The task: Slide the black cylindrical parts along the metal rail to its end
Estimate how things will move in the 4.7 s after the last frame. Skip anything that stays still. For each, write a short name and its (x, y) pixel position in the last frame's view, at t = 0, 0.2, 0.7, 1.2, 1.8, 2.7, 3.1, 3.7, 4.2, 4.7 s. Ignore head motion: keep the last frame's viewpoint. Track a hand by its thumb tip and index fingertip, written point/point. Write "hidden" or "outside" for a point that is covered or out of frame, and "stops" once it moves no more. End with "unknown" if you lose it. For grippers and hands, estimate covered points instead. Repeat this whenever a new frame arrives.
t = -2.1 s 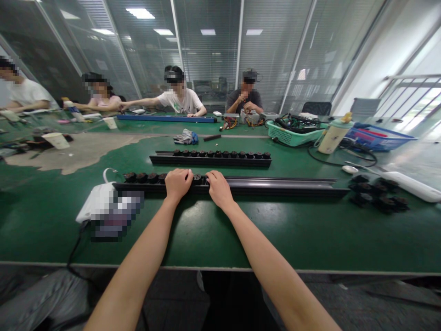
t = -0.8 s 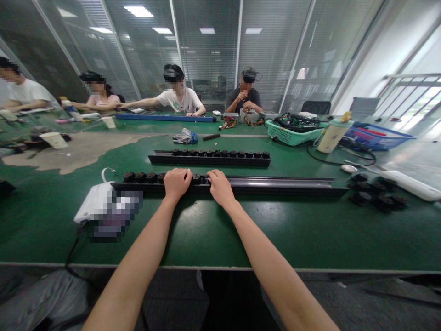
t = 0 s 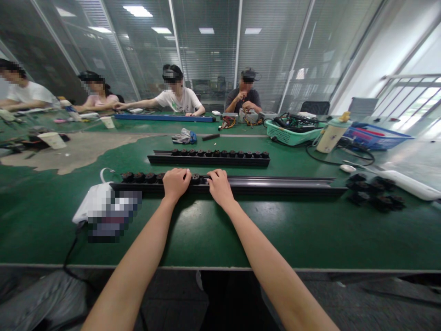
black cylindrical part: (207, 179) (207, 179) (208, 180) (209, 180) (211, 180) (213, 179) stops
right hand: (210, 179)/(205, 176) (211, 179)/(204, 178) (213, 179)/(205, 181) (214, 179)/(205, 181) (216, 180)/(206, 181) stops

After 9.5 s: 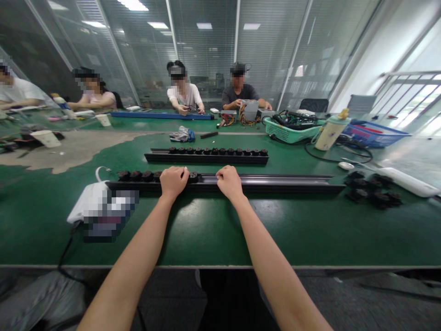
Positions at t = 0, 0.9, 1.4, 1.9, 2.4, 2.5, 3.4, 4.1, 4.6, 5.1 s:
right hand: (222, 178)/(215, 179) (221, 177)/(215, 179) (220, 177)/(215, 179) (221, 177)/(215, 179) (222, 176)/(217, 179) (222, 176)/(216, 179) (222, 177)/(220, 176) stops

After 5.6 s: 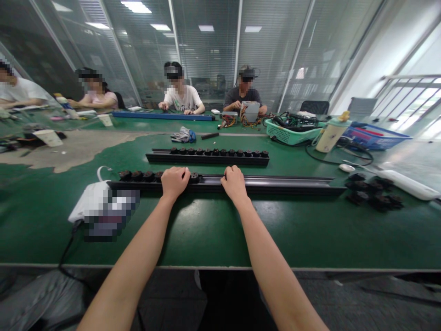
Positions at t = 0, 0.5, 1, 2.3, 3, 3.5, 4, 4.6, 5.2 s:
black cylindrical part: (227, 176) (227, 175) (229, 175) (232, 175) (234, 175) (237, 176) (239, 175) stops
right hand: (226, 176)/(224, 175) (228, 177)/(226, 175) (230, 177)/(227, 176) (234, 177)/(232, 176) (235, 177)/(234, 176) (238, 176)/(236, 175) (240, 176)/(239, 174) (242, 176)/(241, 175) (243, 178)/(241, 176)

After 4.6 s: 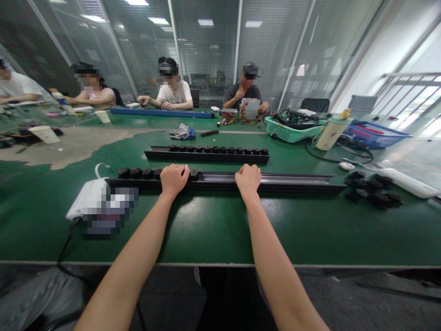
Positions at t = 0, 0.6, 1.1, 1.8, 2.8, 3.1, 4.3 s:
black cylindrical part: (241, 173) (242, 173) (244, 175) (246, 176) (248, 175) (249, 176) (252, 176)

